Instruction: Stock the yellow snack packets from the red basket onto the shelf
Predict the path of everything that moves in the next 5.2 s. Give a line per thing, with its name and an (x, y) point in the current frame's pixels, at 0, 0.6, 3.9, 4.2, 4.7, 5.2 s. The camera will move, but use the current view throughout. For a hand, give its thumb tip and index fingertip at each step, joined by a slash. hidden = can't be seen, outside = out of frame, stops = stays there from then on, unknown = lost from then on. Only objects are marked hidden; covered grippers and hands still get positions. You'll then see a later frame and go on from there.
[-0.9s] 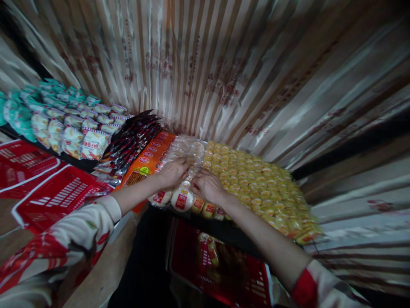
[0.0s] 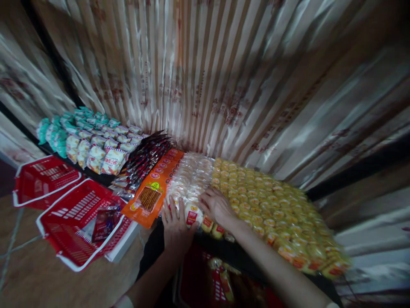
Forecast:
left hand: (196, 219)/(181, 199) (189, 220)/(179, 201) (184, 149)/(192, 152) (185, 148)/(191, 153) unknown
right hand: (200, 202)/(201, 202) (193, 225)/(189, 216) unknown

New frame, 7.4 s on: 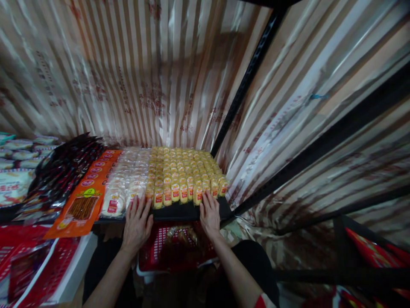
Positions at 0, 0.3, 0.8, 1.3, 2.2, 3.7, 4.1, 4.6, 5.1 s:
left hand: (150, 215)/(151, 199) (157, 219)/(162, 203) (162, 222)/(171, 209) (193, 218)/(197, 208) (193, 215)/(199, 204) (196, 217)/(201, 209) (224, 203)/(228, 194) (222, 201)/(226, 191) (221, 200)/(223, 192)
right hand: (203, 206)/(203, 194) (205, 206)/(206, 193) (208, 204)/(210, 193) (209, 203)/(210, 192) (214, 199)/(218, 187) (224, 191)/(224, 185) (233, 194)/(229, 186) (232, 186)/(230, 180) (223, 168)/(218, 169)

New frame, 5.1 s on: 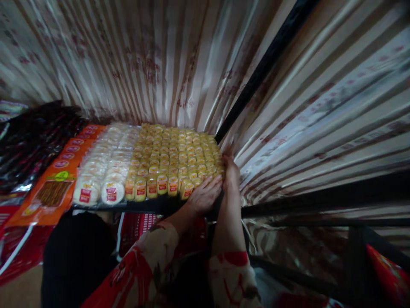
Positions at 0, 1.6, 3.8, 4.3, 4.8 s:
right hand: (229, 158)/(222, 158) (234, 152)/(230, 147) (226, 143)/(215, 140) (226, 141)/(215, 139) (229, 141)/(219, 139)

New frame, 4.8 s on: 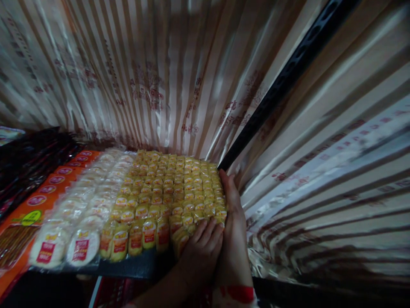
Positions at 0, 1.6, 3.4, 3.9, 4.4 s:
left hand: (221, 253)/(223, 233) (209, 198)/(207, 180) (205, 180)/(200, 170) (213, 179)/(212, 168) (214, 179)/(212, 169)
right hand: (234, 173)/(221, 169) (229, 187)/(220, 179) (226, 185)/(217, 178) (225, 184)/(216, 177) (228, 186)/(219, 179)

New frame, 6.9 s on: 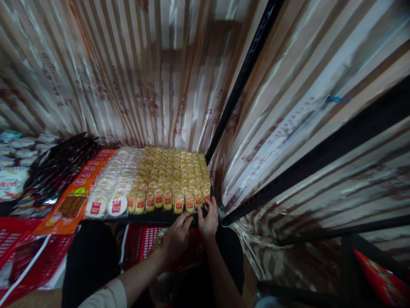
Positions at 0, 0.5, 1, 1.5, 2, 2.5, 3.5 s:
left hand: (185, 227)/(193, 217) (187, 226)/(193, 212) (191, 230)/(195, 219) (180, 226)/(183, 213) (174, 220)/(180, 205) (174, 225)/(183, 214) (165, 263)/(177, 254)
right hand: (201, 207)/(205, 200) (200, 207)/(199, 204) (201, 207)/(200, 204) (202, 208)/(200, 203) (201, 207)/(201, 202) (203, 210)/(202, 200) (204, 194)/(214, 186)

